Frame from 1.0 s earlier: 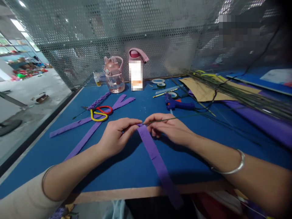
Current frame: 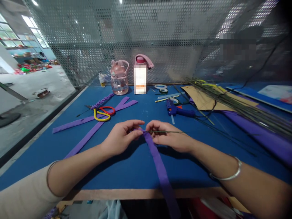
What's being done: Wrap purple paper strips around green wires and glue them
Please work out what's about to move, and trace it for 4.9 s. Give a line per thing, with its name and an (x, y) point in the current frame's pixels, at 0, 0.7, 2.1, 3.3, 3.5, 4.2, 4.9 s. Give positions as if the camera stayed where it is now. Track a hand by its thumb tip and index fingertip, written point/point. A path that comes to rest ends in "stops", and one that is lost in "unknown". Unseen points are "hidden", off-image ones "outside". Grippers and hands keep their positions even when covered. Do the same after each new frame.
purple paper strip: (159, 164) (148, 160) (148, 157) (148, 160) (148, 160) (149, 160) (147, 156)
green wire stem: (176, 132) (168, 135) (144, 131) (145, 131) (148, 132) (168, 136) (144, 128)
blue hot glue gun: (178, 111) (178, 111) (170, 118) (166, 126) (165, 123) (177, 102) (178, 108)
left hand: (143, 131)/(145, 124) (139, 131)/(135, 130) (135, 129)/(139, 129) (136, 130)/(139, 130) (136, 130)/(139, 130) (135, 129)/(139, 127) (136, 126)/(137, 127)

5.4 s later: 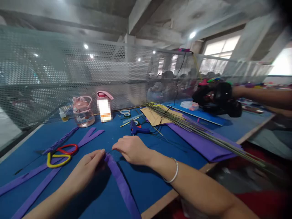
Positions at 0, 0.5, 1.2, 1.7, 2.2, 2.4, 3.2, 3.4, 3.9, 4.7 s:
purple paper strip: (121, 182) (121, 190) (123, 193) (119, 191) (126, 189) (133, 181) (127, 184) (126, 189) (121, 198) (123, 194)
green wire stem: (109, 158) (112, 156) (112, 158) (107, 144) (117, 136) (118, 137) (123, 141) (127, 140) (132, 140) (126, 140)
left hand: (106, 151)/(103, 163) (102, 155)/(99, 173) (103, 162)/(107, 169) (99, 151)/(96, 165) (100, 152)/(103, 154) (102, 154)/(107, 150) (104, 154)/(107, 156) (109, 159)/(111, 162) (112, 162)/(111, 166) (107, 162)/(113, 166)
right hand: (116, 150)/(111, 151) (110, 159)/(113, 155) (110, 158)/(115, 159) (117, 155)/(107, 153) (111, 161)/(105, 164) (113, 161)/(106, 166) (113, 155)/(105, 163) (113, 156)/(111, 154) (112, 163)/(113, 164) (108, 162)/(111, 159)

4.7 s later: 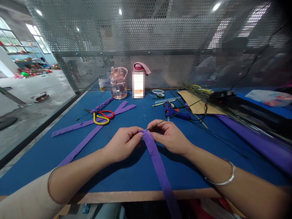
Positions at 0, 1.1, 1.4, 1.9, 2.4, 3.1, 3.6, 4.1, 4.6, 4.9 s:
purple paper strip: (159, 166) (158, 166) (159, 164) (166, 164) (161, 163) (157, 167) (161, 163) (162, 163) (152, 164) (152, 161)
green wire stem: (168, 119) (171, 119) (168, 121) (168, 123) (176, 127) (171, 125) (159, 120) (160, 124) (161, 128) (165, 135)
left hand: (144, 133)/(148, 139) (147, 131)/(142, 142) (144, 130)/(145, 137) (144, 133)/(146, 138) (145, 135)/(148, 140) (145, 132)/(148, 140) (144, 132)/(145, 133) (143, 132)/(145, 135) (136, 132)/(138, 137) (138, 132)/(140, 136)
right hand: (146, 134)/(148, 132) (145, 139)/(148, 131) (143, 141)/(145, 138) (145, 134)/(146, 133) (147, 136)/(146, 135) (147, 135)/(146, 137) (148, 135)/(143, 139) (148, 135)/(146, 136) (166, 166)/(170, 162) (174, 114)/(170, 111)

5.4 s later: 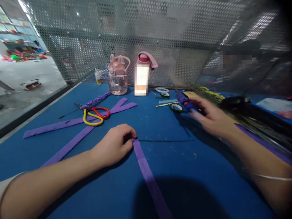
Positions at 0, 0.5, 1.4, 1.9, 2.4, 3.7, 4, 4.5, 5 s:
purple paper strip: (147, 173) (150, 176) (151, 178) (151, 177) (148, 176) (168, 193) (161, 196) (161, 200) (163, 198)
green wire stem: (164, 141) (156, 140) (143, 138) (145, 138) (164, 138) (171, 131) (175, 132) (180, 146) (181, 142)
blue hot glue gun: (186, 103) (168, 133) (169, 136) (169, 140) (189, 106) (193, 117) stops
left hand: (130, 139)/(135, 139) (133, 139)/(135, 138) (133, 139)/(135, 139) (133, 138)/(135, 138) (131, 135)/(133, 137) (150, 148)/(146, 157) (150, 150)/(148, 159) (148, 158)/(151, 162) (151, 149)/(148, 158)
right hand: (189, 112)/(185, 101) (171, 139)/(168, 148) (170, 142)/(167, 148) (172, 145)/(165, 148) (191, 114)/(188, 99) (148, 149)/(148, 147) (147, 154)/(149, 147) (147, 159)/(151, 154) (149, 154)/(150, 149)

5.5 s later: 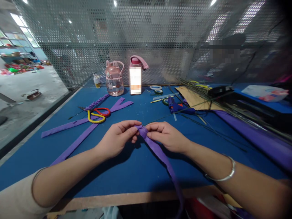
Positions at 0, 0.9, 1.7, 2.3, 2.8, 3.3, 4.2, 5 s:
purple paper strip: (162, 157) (160, 161) (158, 168) (159, 164) (160, 163) (160, 161) (162, 158) (164, 158)
green wire stem: (163, 118) (173, 115) (169, 129) (168, 127) (168, 123) (165, 118) (159, 118) (159, 119)
left hand: (141, 128)/(142, 125) (145, 131)/(143, 130) (140, 132)/(144, 132) (136, 127)/(137, 130) (144, 133)/(138, 146) (141, 132)/(140, 137) (136, 131)/(138, 132) (135, 131)/(139, 127)
right hand: (146, 135)/(138, 137) (143, 136)/(143, 132) (144, 138)/(144, 140) (147, 138)/(145, 138) (145, 135)/(143, 133) (141, 133)/(143, 132) (141, 138)/(138, 134) (141, 133)/(140, 134)

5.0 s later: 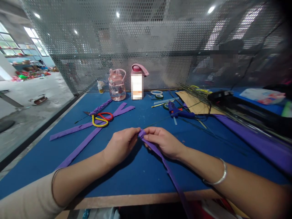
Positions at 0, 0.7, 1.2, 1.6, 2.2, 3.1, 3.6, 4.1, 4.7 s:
purple paper strip: (164, 161) (165, 161) (167, 165) (163, 171) (154, 170) (150, 157) (152, 158) (152, 160) (157, 161)
green wire stem: (160, 123) (160, 123) (163, 123) (168, 128) (163, 149) (161, 135) (157, 138) (157, 138) (149, 135)
blue hot glue gun: (177, 112) (177, 112) (177, 112) (177, 112) (177, 112) (184, 107) (160, 127) (160, 128) (162, 135)
left hand: (137, 135)/(141, 131) (140, 132)/(142, 136) (144, 134)/(142, 142) (147, 138)/(144, 146) (137, 133)/(138, 138) (136, 135)/(138, 137) stops
right hand: (142, 137)/(141, 138) (143, 138)/(142, 139) (146, 137)/(144, 135) (146, 139)/(147, 140) (158, 130)/(148, 118) (183, 115)/(174, 112) (163, 133)/(159, 133) (162, 134)/(157, 132) (166, 140)/(156, 133)

